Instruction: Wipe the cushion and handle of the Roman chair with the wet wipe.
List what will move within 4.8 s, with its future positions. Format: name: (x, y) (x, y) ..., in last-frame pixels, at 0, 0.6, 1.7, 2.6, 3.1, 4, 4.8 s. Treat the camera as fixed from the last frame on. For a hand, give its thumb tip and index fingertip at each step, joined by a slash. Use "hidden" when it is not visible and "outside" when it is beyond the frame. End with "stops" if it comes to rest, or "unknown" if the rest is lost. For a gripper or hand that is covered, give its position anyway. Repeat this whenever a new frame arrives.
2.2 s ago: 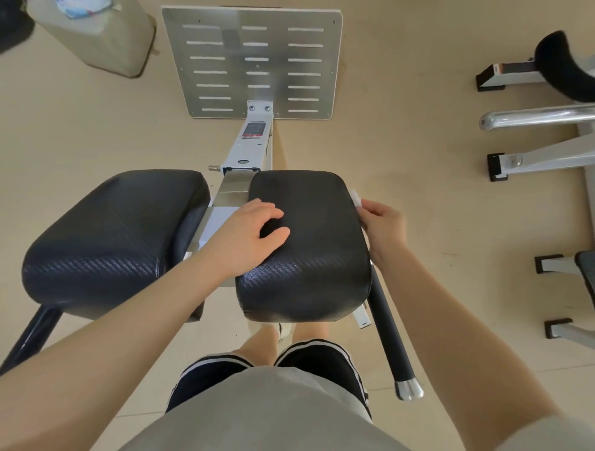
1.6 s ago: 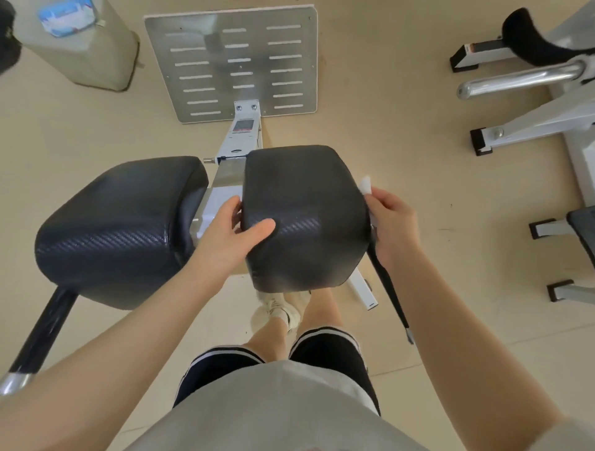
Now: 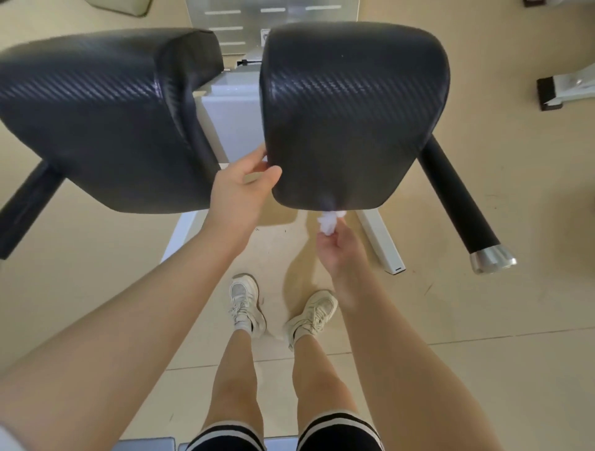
white wet wipe: (329, 221) (243, 131) (407, 180) (433, 150) (440, 157) (489, 152) (443, 185)
left hand: (276, 162)/(271, 137) (187, 137)/(216, 137) (411, 182)/(408, 195) (442, 161)/(421, 155) (456, 170)/(445, 175) (467, 181)/(459, 157) (454, 143)/(479, 149)
right hand: (319, 228)/(315, 226) (269, 140)/(257, 153) (399, 171)/(424, 179) (441, 141)/(429, 150) (458, 165)/(456, 181) (504, 153)/(487, 142) (457, 196)/(435, 209)

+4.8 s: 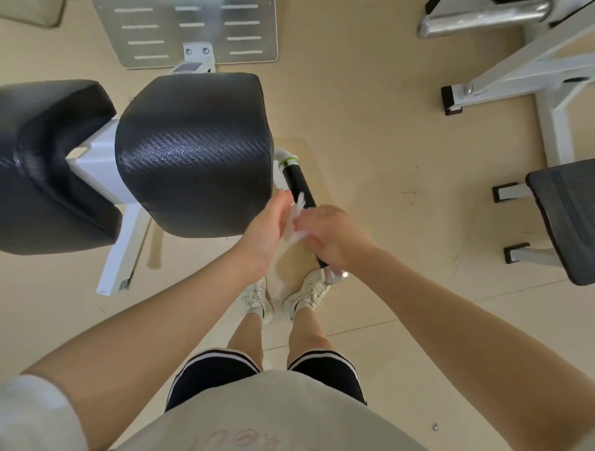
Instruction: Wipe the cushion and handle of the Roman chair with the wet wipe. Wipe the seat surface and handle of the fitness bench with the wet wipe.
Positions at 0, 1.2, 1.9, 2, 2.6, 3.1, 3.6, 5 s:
white wet wipe: (296, 219) outside outside outside outside outside outside outside
left hand: (288, 192)/(311, 194) outside outside outside outside outside outside outside
right hand: (302, 229)/(295, 236) outside outside outside outside outside outside outside

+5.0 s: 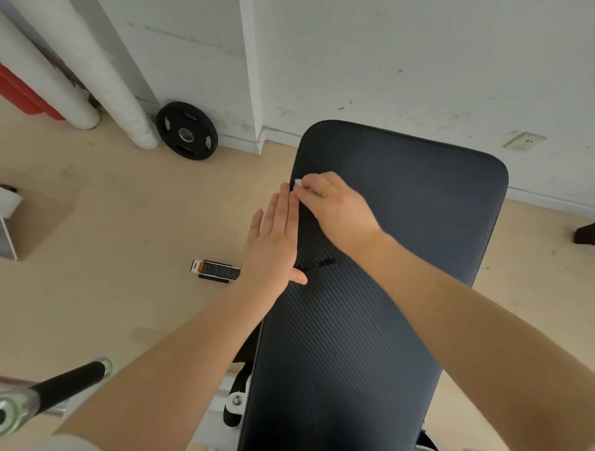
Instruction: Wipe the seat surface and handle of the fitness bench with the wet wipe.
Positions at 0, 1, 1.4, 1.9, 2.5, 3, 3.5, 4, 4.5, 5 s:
white wet wipe: (298, 183) (352, 218) (398, 139) (407, 151) (420, 157) (447, 167) (456, 166) (448, 206) (430, 304) (408, 342)
left hand: (310, 273)/(290, 186) (312, 273)/(294, 185) (310, 274)/(307, 187) (312, 275)/(306, 187) (308, 277)/(306, 185) (369, 286)/(301, 226) (369, 286)/(303, 229) (368, 285)/(303, 227) (366, 286)/(302, 228) (363, 288)/(304, 228)
right hand: (311, 192)/(303, 185) (361, 218)/(350, 212) (407, 137)/(404, 142) (416, 150)/(408, 148) (426, 157)/(420, 156) (458, 166)/(451, 162) (465, 179)/(456, 171) (458, 214)/(448, 204) (446, 310)/(428, 300) (416, 347)/(405, 338)

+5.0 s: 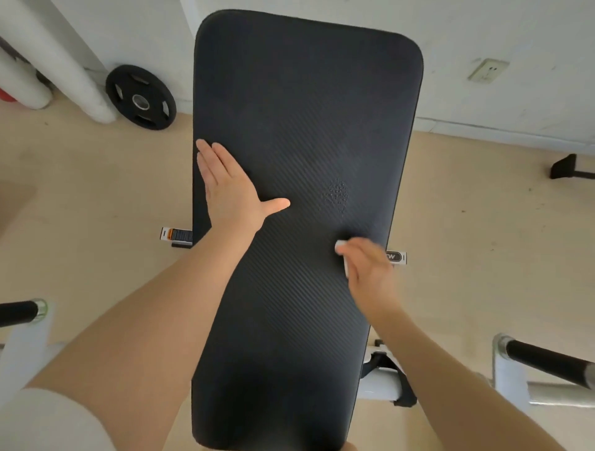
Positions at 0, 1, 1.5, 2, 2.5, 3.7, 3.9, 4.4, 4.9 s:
white wet wipe: (342, 251) (308, 186) (296, 175) (288, 146) (264, 120) (199, 96) (196, 217) (241, 147) (225, 159)
left hand: (288, 198)/(215, 137) (243, 242)/(210, 166) (244, 242)/(209, 167) (243, 241)/(204, 168) (228, 251)/(197, 186) (222, 263)/(197, 223) (213, 262)/(191, 215) (218, 260)/(190, 211) (190, 276)/(195, 235)
right hand: (349, 254)/(340, 249) (314, 201)/(308, 193) (301, 184)/(299, 184) (291, 161)/(287, 158) (258, 125)/(265, 130) (213, 105)/(203, 107) (221, 225)/(196, 221) (249, 151)/(243, 152) (230, 166)/(228, 165)

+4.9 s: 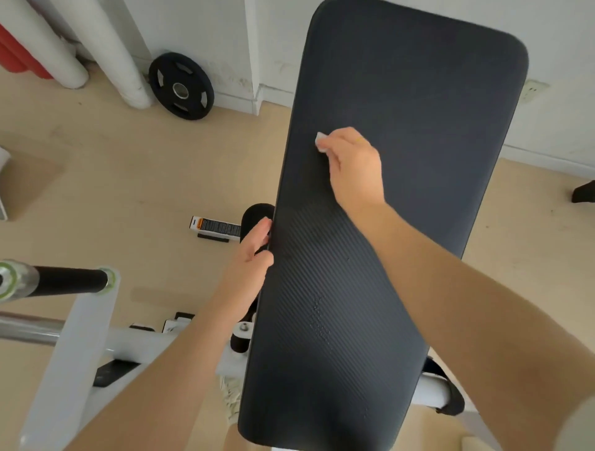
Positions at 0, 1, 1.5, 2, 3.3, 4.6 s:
white wet wipe: (321, 140) (319, 233) (312, 286) (327, 295) (365, 254) (426, 230)
left hand: (269, 257)/(274, 216) (304, 302)/(278, 229) (303, 286)/(288, 221) (306, 287)/(289, 220) (333, 287)/(337, 221) (371, 341)/(332, 290)
right hand: (326, 148)/(321, 148) (328, 241)/(320, 239) (328, 293)/(310, 284) (345, 316)/(328, 303) (374, 273)/(366, 266) (442, 236)/(428, 229)

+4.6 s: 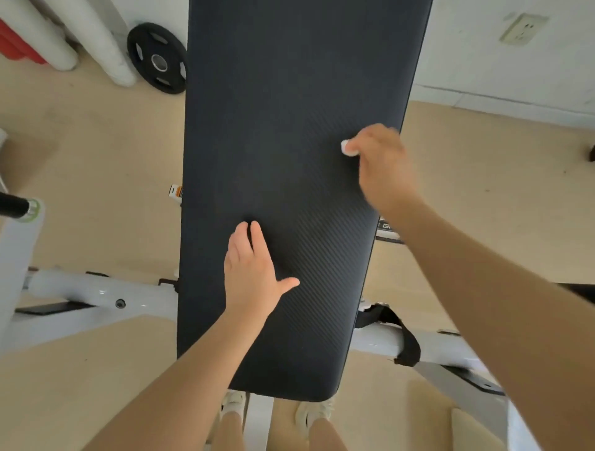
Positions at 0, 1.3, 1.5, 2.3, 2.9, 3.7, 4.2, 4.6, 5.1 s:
white wet wipe: (348, 147) (315, 240) (291, 322) (252, 201) (219, 193) (187, 305) (207, 240) (215, 250) (215, 290)
left hand: (297, 272)/(253, 218) (262, 291)/(236, 240) (234, 305)/(205, 250) (192, 284)/(181, 246) (169, 274)/(183, 250) (143, 269)/(183, 266) (165, 279)/(188, 269) (173, 281)/(190, 262) (181, 269)/(182, 247)
right hand: (364, 151)/(351, 146) (326, 248)/(318, 246) (300, 324)/(286, 309) (258, 206)/(257, 203) (221, 197)/(224, 195) (199, 328)/(184, 314) (217, 248)/(213, 244) (222, 252)/(218, 256) (227, 291)/(213, 287)

